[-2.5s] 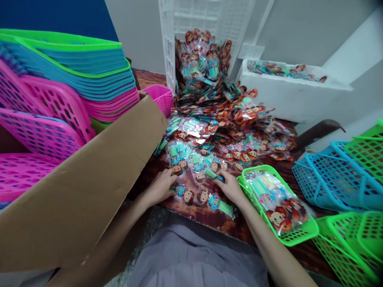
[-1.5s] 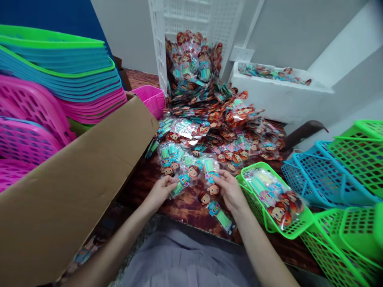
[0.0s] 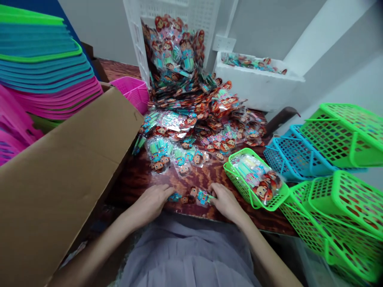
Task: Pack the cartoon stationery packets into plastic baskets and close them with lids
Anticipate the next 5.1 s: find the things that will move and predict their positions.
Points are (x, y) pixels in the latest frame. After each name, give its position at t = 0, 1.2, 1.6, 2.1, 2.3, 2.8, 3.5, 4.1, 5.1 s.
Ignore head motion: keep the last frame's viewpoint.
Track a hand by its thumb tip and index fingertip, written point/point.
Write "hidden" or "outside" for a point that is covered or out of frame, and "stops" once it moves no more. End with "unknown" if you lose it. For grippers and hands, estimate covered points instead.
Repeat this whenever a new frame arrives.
left hand: (164, 197)/(171, 200) (176, 196)/(178, 198) (173, 195)/(183, 190) (176, 198)/(183, 199) (182, 197)/(186, 199) (182, 197)/(184, 198) (178, 205)/(185, 187) (172, 205)/(182, 182) (180, 195)/(185, 198)
right hand: (216, 199)/(209, 196) (190, 186)/(191, 181) (190, 165)/(189, 165) (203, 174)/(203, 170) (201, 177)/(201, 173) (197, 183)/(195, 180) (202, 200)/(195, 185) (202, 204)/(194, 186) (208, 142)/(213, 135)

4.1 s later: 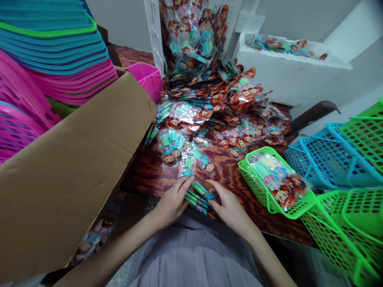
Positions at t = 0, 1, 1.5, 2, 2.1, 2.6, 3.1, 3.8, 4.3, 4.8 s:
pink cartoon stationery packets: hidden (234, 129) (219, 142) (215, 134) (214, 134) (208, 175) (211, 187) (212, 186) (227, 186) (230, 183)
left hand: (182, 199)/(194, 177) (190, 189)/(196, 192) (187, 194)/(194, 194) (188, 192)/(195, 192) (188, 192)/(195, 192) (190, 192)/(196, 192) (188, 195)/(197, 194) (193, 197)/(201, 196) stops
right hand: (213, 201)/(206, 182) (222, 137)/(228, 129) (204, 166)/(200, 164) (212, 136)/(217, 135) (214, 137)/(217, 136) (214, 184)/(211, 174) (219, 200)/(216, 174) (220, 193)/(213, 181) (227, 184)/(225, 177) (229, 181)/(228, 181)

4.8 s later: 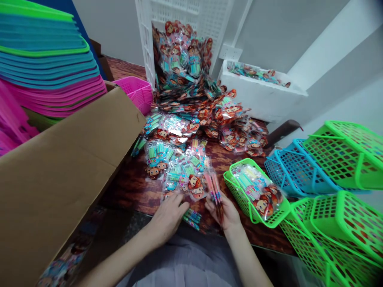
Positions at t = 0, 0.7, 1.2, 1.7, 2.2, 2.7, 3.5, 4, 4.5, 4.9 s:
stack of cartoon stationery packets: (191, 218) (192, 218) (195, 220) (196, 216) (196, 216) (198, 212) (235, 192) (308, 209) (305, 220) (267, 181)
left hand: (180, 210)/(187, 211) (179, 215)/(191, 205) (185, 215)/(191, 214) (185, 217)/(192, 208) (183, 219)/(194, 207) (187, 218)/(195, 207) (234, 196)/(232, 193) (276, 186)/(274, 205) (258, 205)/(256, 201) (246, 189)/(246, 183)
right hand: (215, 193)/(213, 194) (216, 196)/(214, 195) (199, 212)/(191, 210) (191, 149)/(197, 145) (205, 146)/(205, 147) (203, 182)/(199, 184) (242, 207)/(241, 187) (315, 223)/(312, 202) (314, 231)/(311, 209) (268, 185)/(274, 174)

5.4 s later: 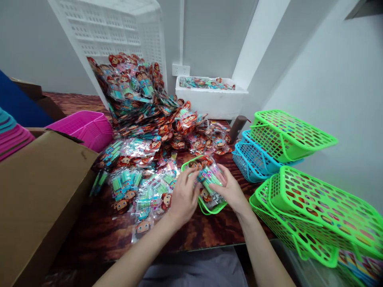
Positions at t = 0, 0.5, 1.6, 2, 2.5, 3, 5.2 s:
green plastic basket: (205, 187) (205, 187) (207, 189) (204, 189) (197, 192) (198, 187) (198, 187)
stack of cartoon stationery packets: (208, 179) (207, 182) (203, 186) (200, 186) (193, 197) (184, 195) (184, 195)
left hand: (198, 183)/(200, 173) (213, 191)/(216, 175) (213, 201)/(213, 182) (212, 200)/(214, 181) (202, 220)/(200, 188) outside unknown
right hand: (209, 184)/(216, 164) (217, 170)/(210, 168) (214, 201)/(214, 187) (213, 200)/(214, 183) unknown

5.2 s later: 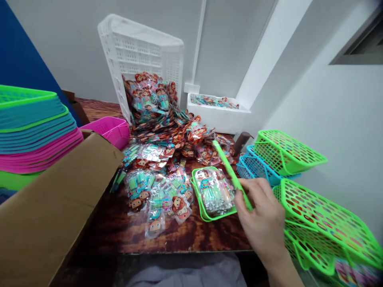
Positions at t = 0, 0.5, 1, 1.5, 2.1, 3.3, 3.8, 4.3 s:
green perforated lid: (231, 174) (225, 180) (235, 183) (222, 179) (216, 186) (213, 187) (209, 191) (213, 191)
stack of cartoon stationery packets: (214, 191) (212, 186) (214, 186) (206, 186) hidden hidden hidden hidden
right hand: (239, 189)/(233, 183) (224, 190)/(218, 183) (239, 189)/(236, 181) (219, 189)/(214, 182) (205, 195)/(200, 186) (199, 194)/(197, 185) (222, 183)/(216, 174) (239, 197)/(233, 193)

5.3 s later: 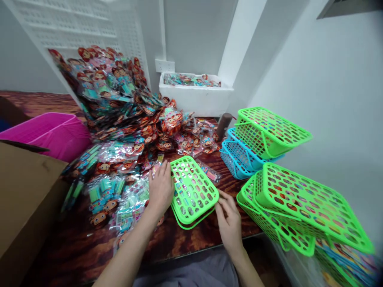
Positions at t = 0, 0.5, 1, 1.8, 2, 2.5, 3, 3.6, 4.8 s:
green plastic basket: (191, 195) (189, 194) (186, 196) (182, 197) (184, 196) (189, 197) (191, 200) (191, 200) (193, 192)
green perforated lid: (192, 189) (191, 190) (187, 193) (185, 195) (186, 193) (190, 192) (192, 195) (191, 194) (192, 185)
left hand: (169, 177)/(171, 164) (171, 176)/(173, 165) (165, 181)/(164, 165) (163, 179)/(160, 169) (163, 180)/(161, 169) (171, 179)/(179, 169) (185, 190)/(184, 175) (215, 226)/(212, 201) (195, 216)/(198, 215)
right hand: (218, 204)/(212, 200) (210, 184)/(207, 177) (196, 177)/(198, 178) (185, 172)/(185, 162) (185, 172)/(186, 160) (194, 171)/(193, 162) (202, 184)/(200, 173) (209, 195)/(202, 186) (212, 217)/(203, 206)

